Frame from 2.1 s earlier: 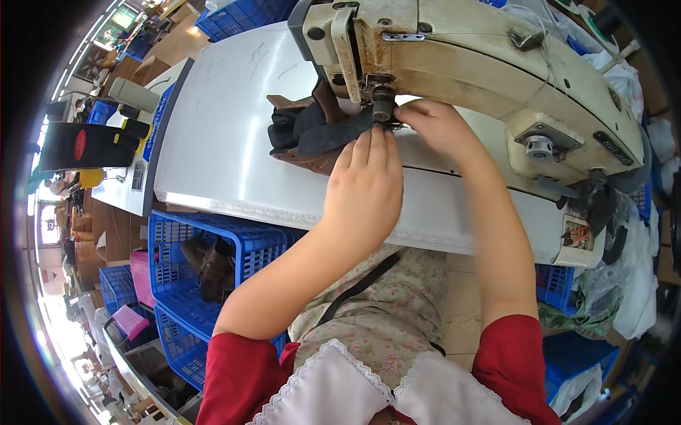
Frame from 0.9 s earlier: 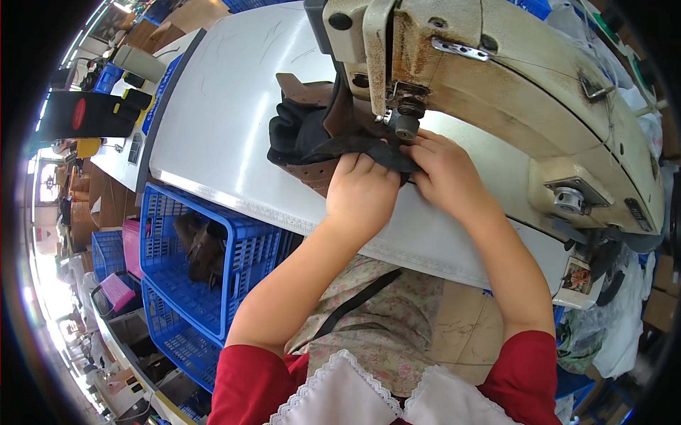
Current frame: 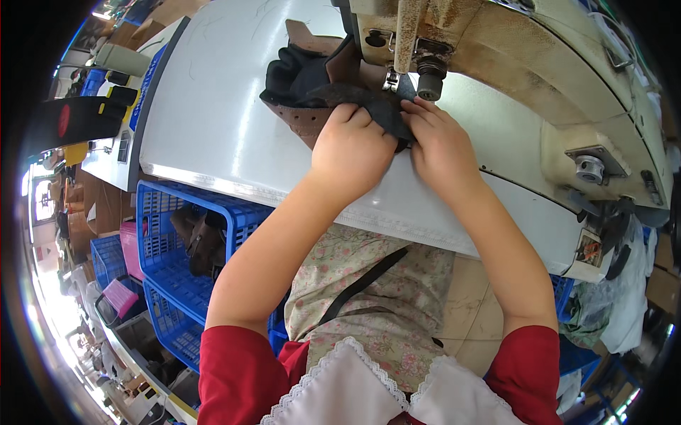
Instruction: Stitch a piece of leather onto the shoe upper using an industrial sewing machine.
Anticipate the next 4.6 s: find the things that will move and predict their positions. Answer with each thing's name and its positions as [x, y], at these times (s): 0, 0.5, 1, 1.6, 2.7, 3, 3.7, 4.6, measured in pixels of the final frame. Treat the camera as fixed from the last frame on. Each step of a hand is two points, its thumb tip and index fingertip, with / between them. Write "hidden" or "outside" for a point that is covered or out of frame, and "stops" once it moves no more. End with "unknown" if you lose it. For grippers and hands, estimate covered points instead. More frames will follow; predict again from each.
brown leather shoe upper with black lining: [315, 87] [315, 73] [313, 76] [312, 77] [317, 65] [317, 60] [321, 49] [322, 45]
black leather strip: [370, 102] [369, 91] [367, 89] [351, 107] [364, 91] [362, 87] [366, 88] [376, 95]
left hand: [376, 146]/[383, 132] [370, 136]/[378, 126] [382, 126]/[386, 119] [372, 129]/[390, 114] [377, 119]/[391, 112] [370, 116]/[388, 108] [359, 104]/[388, 96] [362, 100]/[387, 95]
right hand: [414, 136]/[405, 118] [412, 131]/[402, 114] [415, 127]/[407, 114] [405, 135]/[396, 120] [415, 120]/[400, 107] [410, 121]/[398, 107] [411, 118]/[402, 105] [403, 124]/[401, 113]

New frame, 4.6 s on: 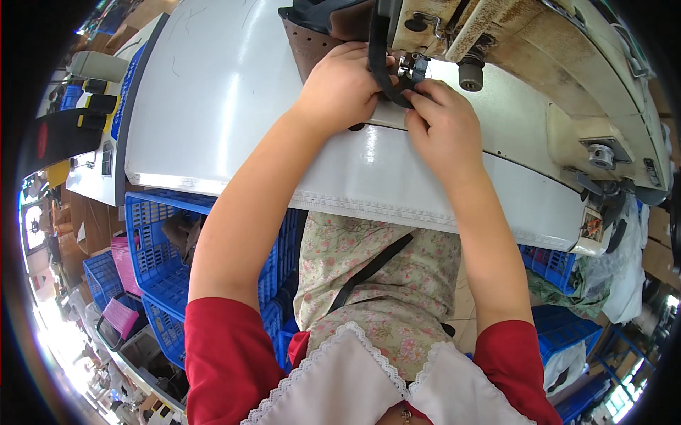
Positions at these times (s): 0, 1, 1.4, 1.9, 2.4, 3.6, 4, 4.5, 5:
brown leather shoe upper with black lining: [325, 30] [327, 21] [325, 22] [326, 22] [322, 26] [309, 41] [308, 41] [314, 42] [321, 18]
black leather strip: [384, 81] [378, 95] [379, 99] [380, 100] [379, 98] [390, 94] [398, 90] [385, 81] [388, 80]
left hand: [369, 87]/[395, 80] [355, 79]/[378, 71] [358, 81]/[378, 72] [358, 84]/[377, 78] [355, 87]/[379, 75] [364, 93]/[385, 74] [371, 90]/[381, 73] [319, 129]/[339, 88] [333, 80]/[369, 56]
right hand: [414, 110]/[410, 98] [397, 125]/[408, 93] [398, 130]/[406, 104] [396, 129]/[409, 102] [394, 128]/[409, 98] [395, 128]/[413, 99] [393, 125]/[418, 91] [397, 98]/[399, 90] [401, 100]/[403, 92]

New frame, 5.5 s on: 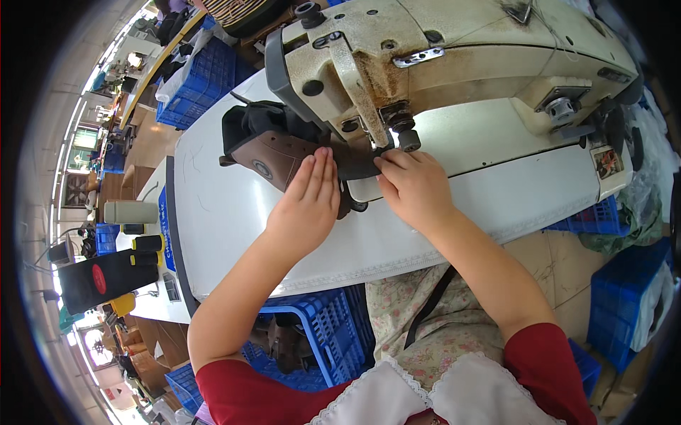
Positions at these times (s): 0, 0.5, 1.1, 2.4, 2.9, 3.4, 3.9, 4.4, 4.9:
brown leather shoe upper with black lining: [279, 143] [286, 152] [279, 142] [280, 155] [294, 173] [301, 180] [303, 185] [310, 188] [319, 191]
black leather strip: [360, 170] [359, 171] [374, 170] [374, 173] [363, 186] [369, 184] [372, 185] [377, 181] [385, 173]
left hand: [324, 198]/[325, 170] [324, 201]/[329, 182] [325, 200]/[338, 162] [309, 208]/[325, 179] [319, 230]/[329, 202] [332, 232]/[342, 204] [340, 235]/[347, 205] [351, 234]/[356, 201] [373, 232]/[373, 201]
right hand: [382, 176]/[380, 163] [385, 177]/[383, 166] [353, 206]/[352, 188] [374, 216]/[363, 201] [381, 193]/[380, 175] [385, 192]/[384, 170] [389, 195]/[383, 172] [397, 190]/[387, 169] [404, 184]/[387, 165]

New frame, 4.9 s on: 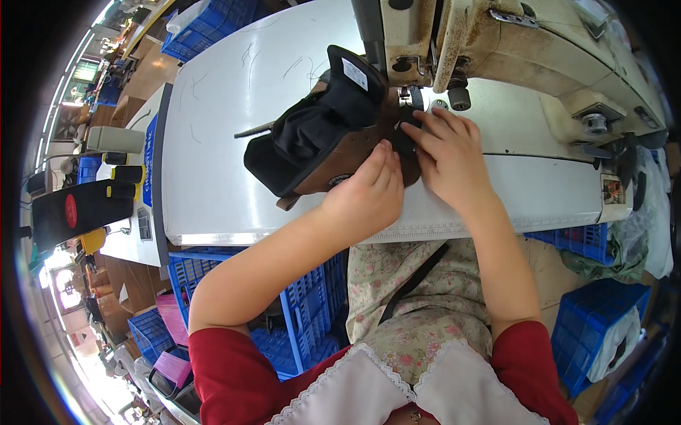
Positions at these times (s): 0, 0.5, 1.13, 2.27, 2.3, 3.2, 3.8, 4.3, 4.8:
brown leather shoe upper with black lining: [330, 136] [343, 144] [343, 145] [346, 146] [346, 147] [344, 149] [342, 144] stops
black leather strip: [405, 133] [414, 132] [417, 125] stops
left hand: [380, 191]/[388, 158] [404, 189]/[407, 159] [398, 188]/[402, 158] [397, 184]/[404, 156] [397, 184]/[405, 156] [392, 188]/[405, 163] [397, 187]/[405, 160] [384, 169]/[390, 129] [381, 175]/[387, 138]
right hand: [422, 150]/[409, 125] [436, 140]/[420, 122] [439, 134]/[418, 113] [435, 134]/[422, 118] [438, 134]/[422, 120] [436, 139]/[417, 127] [425, 147]/[418, 124] stops

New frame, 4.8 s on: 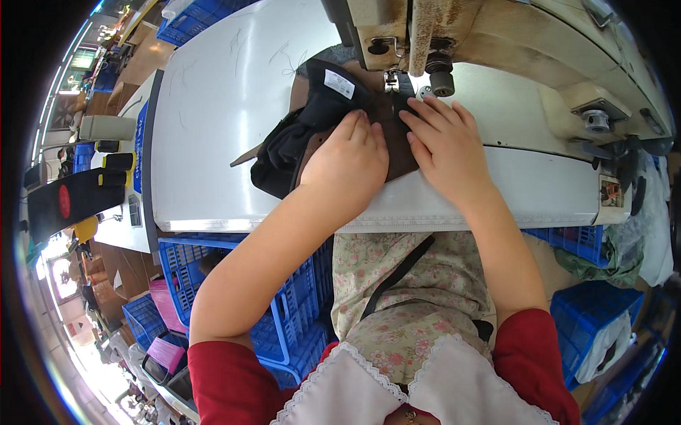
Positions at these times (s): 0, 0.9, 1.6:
brown leather shoe upper with black lining: [325, 127] [327, 117] [328, 101]
left hand: [365, 163]/[372, 125] [372, 151]/[375, 116] [372, 136]/[374, 108]
right hand: [413, 136]/[408, 115] [421, 123]/[415, 109] [424, 107]/[417, 94]

